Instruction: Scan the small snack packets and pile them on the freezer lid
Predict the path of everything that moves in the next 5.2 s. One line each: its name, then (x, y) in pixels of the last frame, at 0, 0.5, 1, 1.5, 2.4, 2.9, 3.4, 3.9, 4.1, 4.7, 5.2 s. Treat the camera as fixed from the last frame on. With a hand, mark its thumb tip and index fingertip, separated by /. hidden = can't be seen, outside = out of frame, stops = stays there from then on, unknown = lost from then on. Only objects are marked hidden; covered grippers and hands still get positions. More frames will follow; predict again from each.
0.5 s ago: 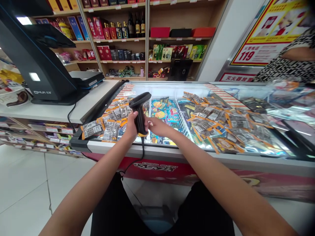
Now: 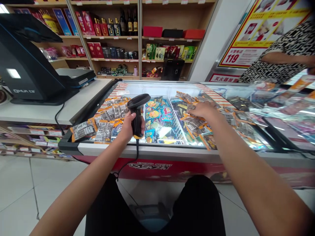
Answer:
black and yellow barcode scanner: (137, 111) (151, 122) (142, 114) (134, 109) (139, 113) (151, 124) (138, 111) (134, 109) (135, 110) (140, 113) (145, 117)
orange-edged snack packet: (192, 107) (173, 102) (159, 112) (145, 119) hidden hidden hidden hidden hidden hidden hidden
orange-edged snack packet: hidden hidden hidden hidden (180, 108) (172, 105) (157, 121) (145, 122) hidden hidden hidden
orange-edged snack packet: hidden hidden hidden hidden hidden hidden hidden hidden hidden (185, 122) (170, 116)
left hand: (136, 112)/(142, 115) (150, 124)/(152, 127) (142, 116)/(146, 117) (133, 110)/(137, 111) (140, 113)/(147, 113) (150, 124)/(156, 126) (136, 111)/(143, 113) (133, 109)/(138, 111) (135, 110)/(140, 111) (141, 114)/(144, 115) (145, 118)/(148, 119)
right hand: (186, 112)/(195, 106) (170, 99)/(176, 95) (158, 105)/(161, 103) (144, 121)/(142, 121) (174, 111)/(175, 108) (169, 94)/(172, 95) (160, 114)/(159, 111) (142, 125)/(138, 121) (161, 121)/(158, 116) (170, 129)/(166, 122) (165, 120)/(177, 101)

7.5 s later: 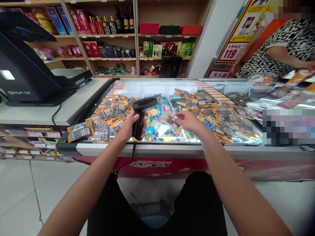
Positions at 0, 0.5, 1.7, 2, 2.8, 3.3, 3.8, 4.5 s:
black and yellow barcode scanner: (141, 113) (145, 117) (140, 112) (140, 112) (146, 119) (148, 122) (133, 108) (136, 111)
orange-edged snack packet: (174, 123) (169, 109) hidden hidden hidden hidden hidden hidden
orange-edged snack packet: hidden hidden hidden hidden (170, 107) (169, 107) (151, 115) hidden
left hand: (140, 114)/(146, 114) (143, 116)/(151, 119) (139, 112)/(145, 113) (139, 112)/(145, 113) (143, 117)/(153, 121) (147, 119)/(155, 126) (132, 107)/(139, 110) (135, 110)/(141, 112)
right hand: (171, 119)/(174, 118) (165, 111)/(172, 112) (171, 116)/(173, 111) (175, 123)/(175, 119) (169, 103)/(165, 106) (172, 99)/(163, 103) (156, 114)/(156, 112) (172, 114)/(172, 114)

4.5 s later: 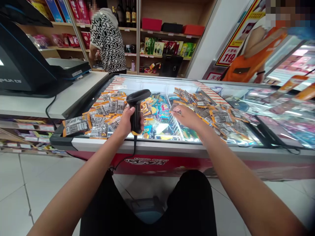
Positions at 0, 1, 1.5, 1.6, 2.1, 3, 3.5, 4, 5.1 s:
black and yellow barcode scanner: (136, 107) (149, 120) (150, 122) (150, 122) (149, 122) (147, 115) (136, 106) (137, 107) (139, 108)
orange-edged snack packet: (177, 109) (173, 101) (171, 102) (171, 102) (173, 103) (168, 106) (154, 114) (149, 113) (149, 113)
orange-edged snack packet: hidden hidden hidden hidden hidden hidden hidden (184, 97) (165, 106)
left hand: (136, 106)/(141, 109) (149, 119)/(156, 122) (150, 120)/(156, 125) (150, 120)/(156, 125) (149, 121)/(155, 125) (145, 117)/(147, 118) (136, 107)/(141, 108) (138, 108)/(141, 109) (140, 109)/(144, 108)
right hand: (171, 113)/(171, 112) (168, 103)/(170, 101) (164, 104)/(167, 101) (164, 104)/(168, 101) (167, 104)/(169, 101) (166, 107)/(168, 105) (151, 122)/(150, 116) (176, 103)/(179, 98) (174, 104)/(170, 99)

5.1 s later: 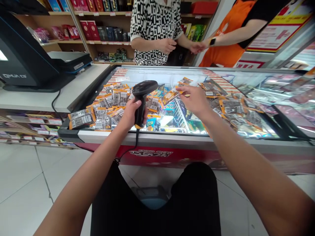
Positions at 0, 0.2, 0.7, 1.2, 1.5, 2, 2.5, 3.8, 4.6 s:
black and yellow barcode scanner: (142, 98) (142, 99) (148, 104) (153, 109) (153, 110) (142, 99) (143, 99) (153, 110) (145, 100)
orange-edged snack packet: (170, 97) (170, 95) (175, 89) (172, 88) (173, 88) (166, 100) (165, 99) hidden hidden
orange-edged snack packet: hidden hidden hidden hidden hidden hidden (189, 91) (175, 84) (169, 118)
left hand: (143, 100)/(148, 99) (143, 100)/(149, 100) (147, 104)/(154, 106) (154, 110)/(153, 114) (155, 111)/(152, 116) (143, 100)/(147, 101) (143, 100)/(146, 103) (154, 112)/(157, 115) (144, 102)/(149, 103)
right hand: (180, 95)/(175, 90) (174, 94)/(176, 96) (166, 99)/(169, 99) (163, 101)/(169, 101) (164, 102)/(169, 100) (163, 100)/(170, 109) (175, 94)/(179, 94) (169, 88)/(173, 93) (174, 92)/(180, 84)

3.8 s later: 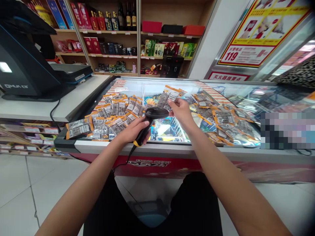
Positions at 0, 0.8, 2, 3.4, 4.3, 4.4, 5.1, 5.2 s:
black and yellow barcode scanner: (150, 121) (142, 111) (143, 112) stops
orange-edged snack packet: (170, 97) (165, 128) stops
orange-edged snack packet: (181, 94) (181, 94) (172, 103) hidden hidden hidden hidden hidden
orange-edged snack packet: hidden hidden hidden (182, 103) (180, 99) (174, 101) (171, 106) (173, 115)
left hand: (151, 122)/(154, 124) (142, 113)/(146, 114) (143, 114)/(146, 115) (142, 115)/(148, 115) stops
right hand: (165, 99)/(168, 104) (170, 102)/(175, 95) (167, 106)/(174, 103) (174, 104)/(179, 103) (176, 98)/(178, 96) (170, 102)/(174, 98) (168, 102)/(170, 101) (174, 102)/(177, 103)

